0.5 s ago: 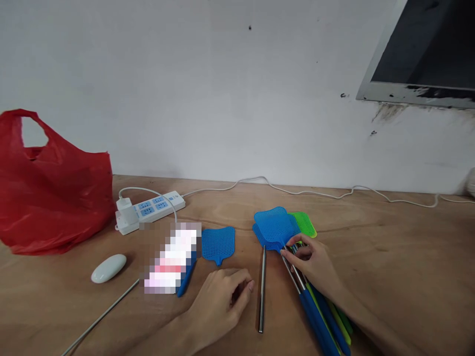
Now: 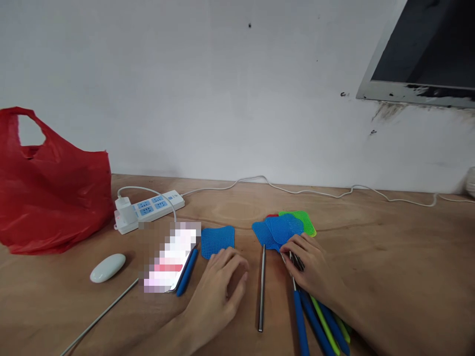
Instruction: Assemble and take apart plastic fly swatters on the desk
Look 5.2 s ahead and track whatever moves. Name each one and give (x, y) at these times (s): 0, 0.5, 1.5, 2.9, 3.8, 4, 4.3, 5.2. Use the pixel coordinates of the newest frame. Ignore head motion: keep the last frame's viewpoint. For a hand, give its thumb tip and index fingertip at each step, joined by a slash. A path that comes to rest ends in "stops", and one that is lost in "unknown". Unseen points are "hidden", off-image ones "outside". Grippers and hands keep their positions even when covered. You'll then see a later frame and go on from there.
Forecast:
blue fly swatter: (292, 271) (278, 269) (280, 275) stops
blue handle grip: (187, 272) (187, 272) (194, 262) (234, 276) (239, 290) (238, 285) (241, 290) (235, 286)
telescopic metal rod: (262, 289) (262, 289) (262, 289) (262, 304) (251, 286) (253, 280) (264, 284) (281, 258)
left hand: (244, 273)/(249, 277) (245, 273)/(239, 252) (222, 262)/(226, 257) (244, 274)/(244, 277) (238, 309)/(236, 307) (241, 301)/(237, 302) (251, 302)/(245, 304) (239, 286)/(245, 289)
right hand: (288, 254)/(282, 258) (284, 279)/(260, 270) (284, 281)/(261, 277) (273, 283)/(274, 282) (277, 270)/(266, 276) (277, 262)/(273, 271) (280, 255)/(272, 264) (304, 238)/(298, 246)

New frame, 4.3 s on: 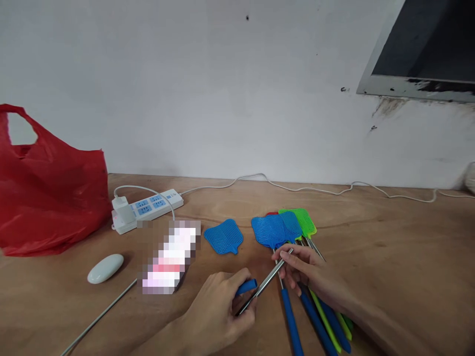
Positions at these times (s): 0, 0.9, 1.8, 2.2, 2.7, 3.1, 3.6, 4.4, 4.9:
telescopic metal rod: (264, 283) (281, 256) (279, 259) (272, 265) (275, 269) (274, 272) (275, 276) (277, 266) (277, 268)
left hand: (252, 301)/(245, 303) (239, 284)/(245, 287) (238, 291)/(238, 301) (244, 289)/(241, 303) (244, 289)/(239, 302) (241, 292)/(237, 301) (242, 297)/(240, 303) (255, 278)/(247, 292) (256, 279)/(249, 291)
right hand: (280, 253)/(272, 262) (305, 236)/(298, 243) (300, 242)/(298, 248) (282, 259)/(280, 258) (285, 268)/(292, 262) (283, 274)/(292, 268) (284, 280)/(295, 277) (289, 267)/(287, 263) (289, 267)/(289, 266)

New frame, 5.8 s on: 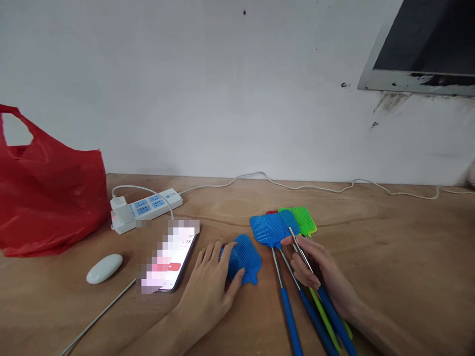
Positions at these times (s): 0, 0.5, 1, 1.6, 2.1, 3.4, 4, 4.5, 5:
blue swatter head: (243, 258) (247, 265) (245, 268) (245, 264) (241, 251) (242, 250) (277, 225) (313, 227) (322, 226)
blue handle grip: (338, 322) (338, 324) (336, 325) (339, 324) (353, 333) (353, 334) (319, 325) (238, 301) (233, 294)
telescopic metal rod: (304, 257) (302, 262) (296, 263) (293, 264) (289, 288) (294, 290) (297, 274) (272, 266) (275, 266)
left hand: (240, 268)/(239, 247) (250, 288)/(241, 245) (245, 295)/(242, 250) (248, 286)/(240, 243) (247, 263)/(236, 235) (234, 253)/(231, 234) (223, 240)/(221, 227) (262, 274)/(252, 292) (264, 284)/(245, 307)
right hand: (295, 237)/(282, 245) (296, 247)/(275, 246) (290, 250)/(272, 248) (285, 251)/(270, 254) (273, 277)/(266, 282) (273, 272)/(274, 276) (284, 248)/(285, 254) (287, 251)/(285, 250) (293, 246)/(294, 251)

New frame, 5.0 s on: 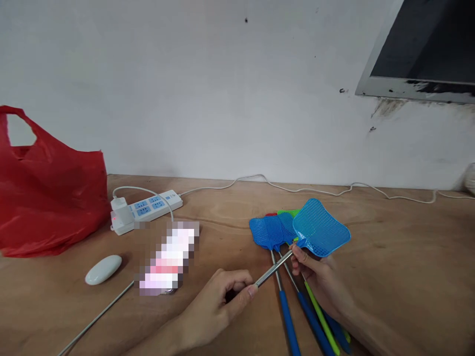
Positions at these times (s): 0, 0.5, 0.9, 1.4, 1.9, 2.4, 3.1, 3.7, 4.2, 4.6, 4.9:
blue fly swatter: (278, 277) (278, 277) (278, 277) (278, 277) (278, 277) (278, 277) (278, 277) (284, 271) (289, 266) stops
blue swatter head: (320, 228) (318, 224) (318, 224) (325, 220) (312, 225) (281, 217) (273, 228) (270, 228) (268, 225) (253, 225) (253, 225)
blue handle grip: (232, 296) (230, 294) (231, 295) (236, 289) (238, 290) (229, 278) (258, 310) (293, 322) (298, 309) (294, 308) (294, 308)
telescopic metal rod: (274, 268) (274, 262) (272, 261) (276, 257) (271, 261) (253, 251) (264, 262) (279, 262) (280, 256) (273, 260) (273, 260)
green swatter head: (289, 213) (289, 213) (289, 213) (289, 213) (289, 213) (289, 213) (289, 213) (289, 213) (289, 213) (289, 213) (307, 217)
left hand: (262, 286)/(244, 309) (261, 282)/(247, 304) (257, 282)/(244, 304) (253, 280)/(244, 303) (254, 282)/(245, 303) (247, 267)/(242, 286) (239, 301)/(258, 302) (229, 288)/(239, 297) (227, 288)/(237, 298) (229, 290)/(242, 296) (228, 289)/(242, 295)
right hand: (291, 248)/(292, 253) (299, 237)/(296, 243) (302, 233)/(299, 238) (310, 228)/(308, 234) (295, 240)/(287, 242) (294, 238)/(291, 233) (279, 257)/(269, 256) (278, 267)/(277, 272) (280, 254)/(278, 260) (311, 239)/(312, 239) (315, 246)/(313, 239)

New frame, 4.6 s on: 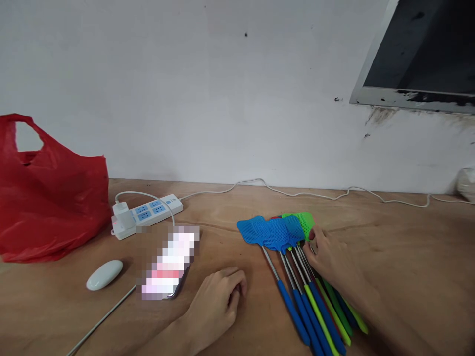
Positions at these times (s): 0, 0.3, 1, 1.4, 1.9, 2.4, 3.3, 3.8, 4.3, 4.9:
green swatter head: (301, 222) (304, 222) (316, 202) (319, 225) (306, 239) (296, 248) (304, 240) (311, 239) (310, 239) (285, 242)
green-grip swatter handle: (332, 297) (333, 296) (289, 270) (261, 274) (242, 276) (240, 293) (239, 293) (239, 294) (239, 294) (226, 304)
left hand: (230, 294)/(242, 300) (229, 294)/(242, 299) (234, 295)/(246, 298) (262, 291)/(252, 303) (243, 278)/(239, 292) (253, 289)/(236, 311) (249, 290)/(239, 313) (250, 290)/(235, 314) (250, 291)/(238, 313) (249, 282)/(241, 301)
right hand: (310, 243)/(311, 243) (314, 250)/(312, 242) (301, 233)/(297, 233) (292, 244)/(287, 247) (290, 245)/(287, 255) (287, 246)/(285, 264) (284, 251)/(282, 265) (287, 251)/(278, 255) (294, 243)/(294, 254) (295, 244)/(296, 257)

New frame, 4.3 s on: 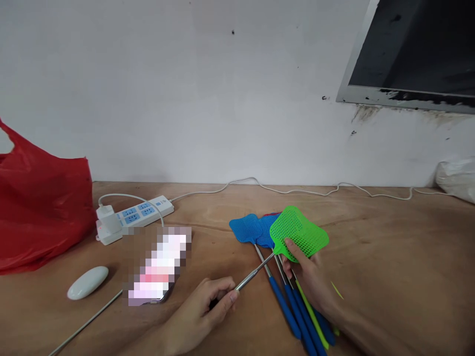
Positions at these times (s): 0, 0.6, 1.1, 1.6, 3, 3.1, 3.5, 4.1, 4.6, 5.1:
green swatter head: (298, 234) (274, 238) (261, 253) (298, 221) (212, 248) stops
green-grip swatter handle: (230, 294) (217, 305) (204, 322) (210, 315) (254, 303) (260, 301) (258, 261) (254, 269) stops
left hand: (241, 290)/(229, 313) (240, 281)/(233, 301) (241, 278)/(231, 304) (238, 276)/(229, 305) (232, 266)/(232, 276) (232, 266)/(236, 266) (230, 264)/(230, 271) (242, 287)/(234, 303) (243, 283)/(233, 319) (238, 292)/(234, 313)
right hand: (285, 240)/(284, 251) (285, 240)/(287, 254) (274, 251)/(275, 264) (306, 226)/(310, 237) (244, 302)/(251, 300) (243, 299)/(258, 304) (271, 237)/(262, 250) (269, 250)/(262, 258) stops

